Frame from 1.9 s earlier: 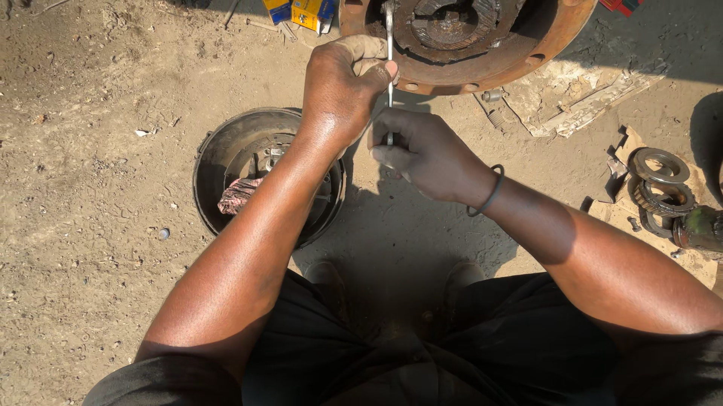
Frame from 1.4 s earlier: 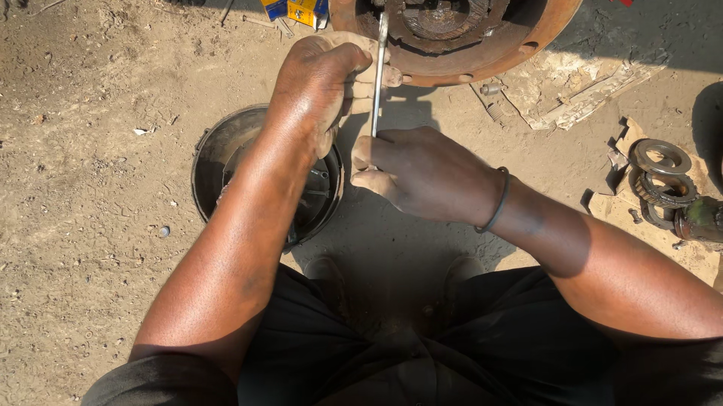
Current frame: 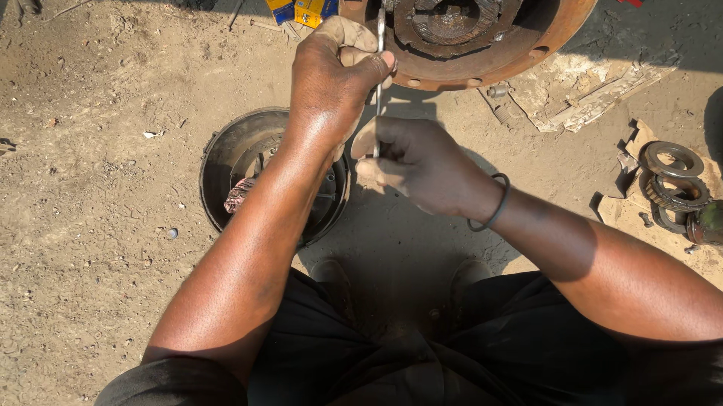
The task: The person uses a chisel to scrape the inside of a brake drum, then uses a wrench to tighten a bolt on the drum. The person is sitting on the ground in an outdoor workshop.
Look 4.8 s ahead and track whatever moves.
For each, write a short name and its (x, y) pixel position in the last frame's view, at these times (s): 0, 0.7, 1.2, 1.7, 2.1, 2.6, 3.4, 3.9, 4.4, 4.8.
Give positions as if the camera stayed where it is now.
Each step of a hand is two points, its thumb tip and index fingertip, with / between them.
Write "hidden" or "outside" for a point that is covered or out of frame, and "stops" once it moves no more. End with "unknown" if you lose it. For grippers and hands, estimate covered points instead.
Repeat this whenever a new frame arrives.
silver combination wrench: (380, 79) (392, 52) (379, 91) (387, 68) (386, 79) (386, 70) (388, 70) (387, 65) (388, 64) (382, 61)
left hand: (394, 59)/(381, 52) (386, 54)/(383, 43) (389, 71)/(381, 61) (406, 66)/(381, 34) (397, 55)/(392, 47) (401, 61)/(380, 30) (396, 61)/(381, 28) (391, 64)/(381, 30) (387, 74)/(381, 69) (386, 52)/(382, 47)
right hand: (366, 166)/(356, 158) (387, 120)/(378, 112) (366, 168)/(366, 155) (378, 144)/(374, 124) (364, 160)/(361, 156) (378, 148)/(370, 125) (374, 143)/(371, 131) (375, 144)/(367, 127) (379, 139)/(378, 123) (369, 135)/(368, 130)

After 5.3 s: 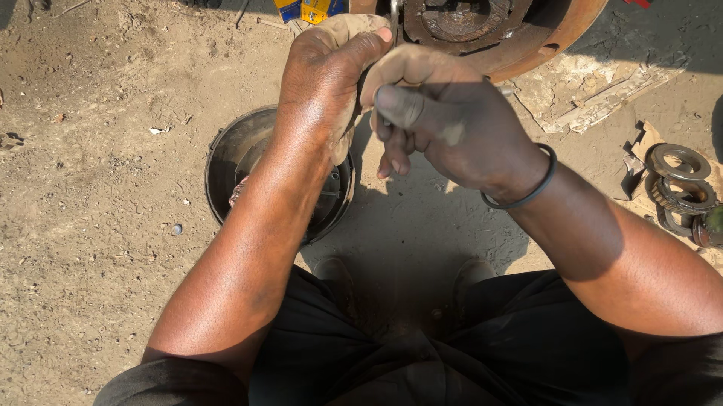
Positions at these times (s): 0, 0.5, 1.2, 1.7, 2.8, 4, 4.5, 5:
silver combination wrench: (393, 43) (395, 62) (394, 71) (392, 71) (388, 68) (391, 69) (394, 65) (385, 74)
left hand: (381, 38)/(387, 42) (392, 63)/(390, 44) (405, 62)/(393, 41) (400, 50)/(394, 30) (390, 57)/(383, 35) (397, 64)/(390, 38) (391, 59)/(388, 26) (395, 52)/(380, 39)
right hand: (392, 92)/(378, 104) (386, 139)/(379, 127) (389, 153)/(386, 134) (378, 130)/(378, 117) (379, 126)/(375, 135) (384, 126)/(374, 134) (381, 119)/(376, 124) (377, 126)/(369, 141)

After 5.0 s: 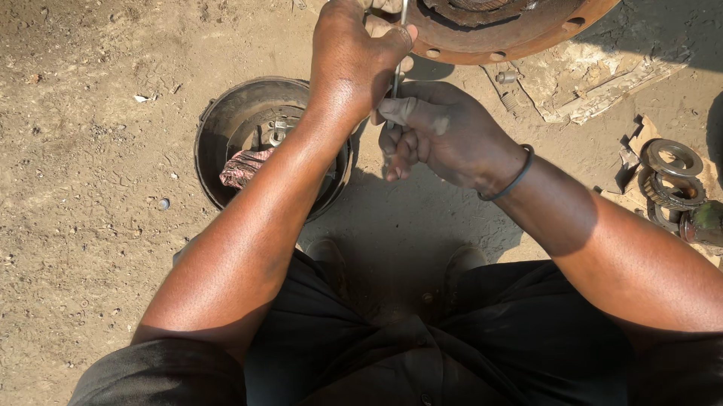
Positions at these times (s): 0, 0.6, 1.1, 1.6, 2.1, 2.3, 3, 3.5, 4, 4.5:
left hand: (411, 29)/(396, 14) (407, 37)/(398, 6) (418, 28)/(404, 2) (407, 40)/(397, 9) (413, 18)/outside (414, 27)/(397, 6) (423, 26)/(414, 4) (413, 37)/(393, 19) (417, 32)/(395, 15) (418, 31)/(405, 8)
right hand: (390, 104)/(378, 121) (392, 94)/(386, 108) (391, 104)/(381, 117) (400, 97)/(391, 107) (411, 70)/(393, 110) (403, 98)/(392, 114) (398, 89)/(389, 120) (399, 103)/(388, 114) (398, 93)/(389, 103) (395, 99)/(387, 120)

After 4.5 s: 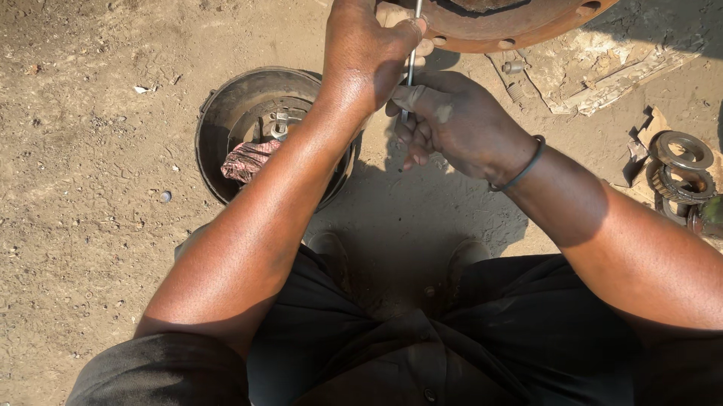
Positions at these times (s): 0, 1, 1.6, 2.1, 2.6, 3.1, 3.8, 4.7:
left hand: (423, 19)/outside (417, 18)/(402, 2) (416, 15)/(396, 1) (415, 13)/(399, 1) (425, 13)/outside (417, 14)/(398, 7) (427, 2)/(421, 3) (417, 16)/(402, 7)
right hand: (398, 91)/(390, 113) (394, 90)/(386, 111) (403, 79)/(395, 97) (398, 87)/(391, 105) (413, 70)/(401, 86) (403, 84)/(394, 104) (413, 75)/(392, 92) (408, 76)/(405, 95)

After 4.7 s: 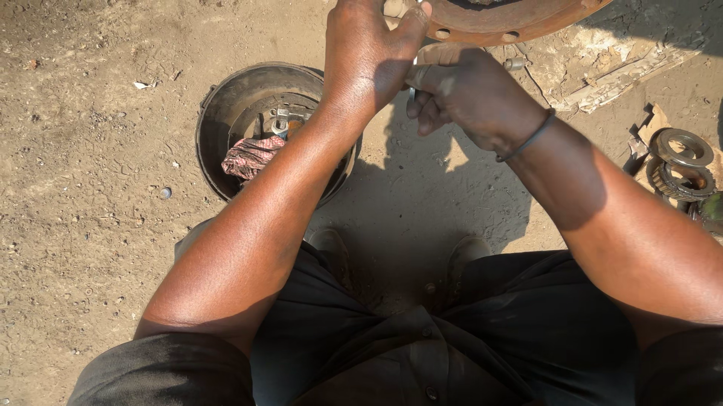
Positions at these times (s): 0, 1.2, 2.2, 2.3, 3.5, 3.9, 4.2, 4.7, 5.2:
silver combination wrench: (417, 36) (428, 33) (415, 43) (415, 38) (415, 33) (438, 10) (415, 40) (413, 34) (409, 37)
left hand: (420, 8)/outside outside outside (419, 2)/outside (412, 16)/outside outside (417, 6)/outside outside outside
right hand: (410, 72)/(408, 92) (417, 58)/(408, 96) (404, 81)/(398, 106) (404, 78)/(400, 99) (409, 75)/(399, 83) (420, 32)/(414, 72) (402, 82)/(396, 105) (413, 69)/(406, 88) (400, 75)/(396, 94)

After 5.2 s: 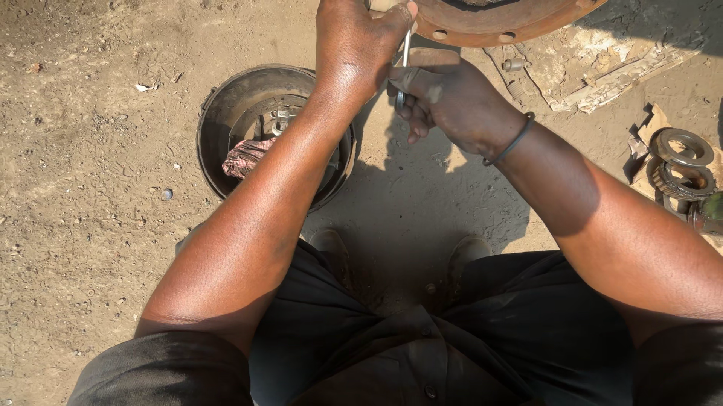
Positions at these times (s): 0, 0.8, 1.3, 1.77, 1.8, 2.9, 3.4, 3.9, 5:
silver combination wrench: (407, 38) (418, 36) (415, 32) (416, 42) (415, 40) (412, 38) (435, 18) (414, 39) (414, 36)
left hand: (412, 3)/outside outside (418, 14)/outside (424, 10)/outside (422, 13)/outside (417, 22)/outside outside/(406, 10) (418, 15)/outside (418, 6)/outside
right hand: (399, 75)/(395, 95) (411, 62)/(404, 87) (403, 72)/(394, 76) (408, 80)/(402, 96) (407, 83)/(400, 96) (405, 83)/(393, 87) (452, 10)/(430, 52) (412, 77)/(401, 82) (410, 58)/(396, 60)

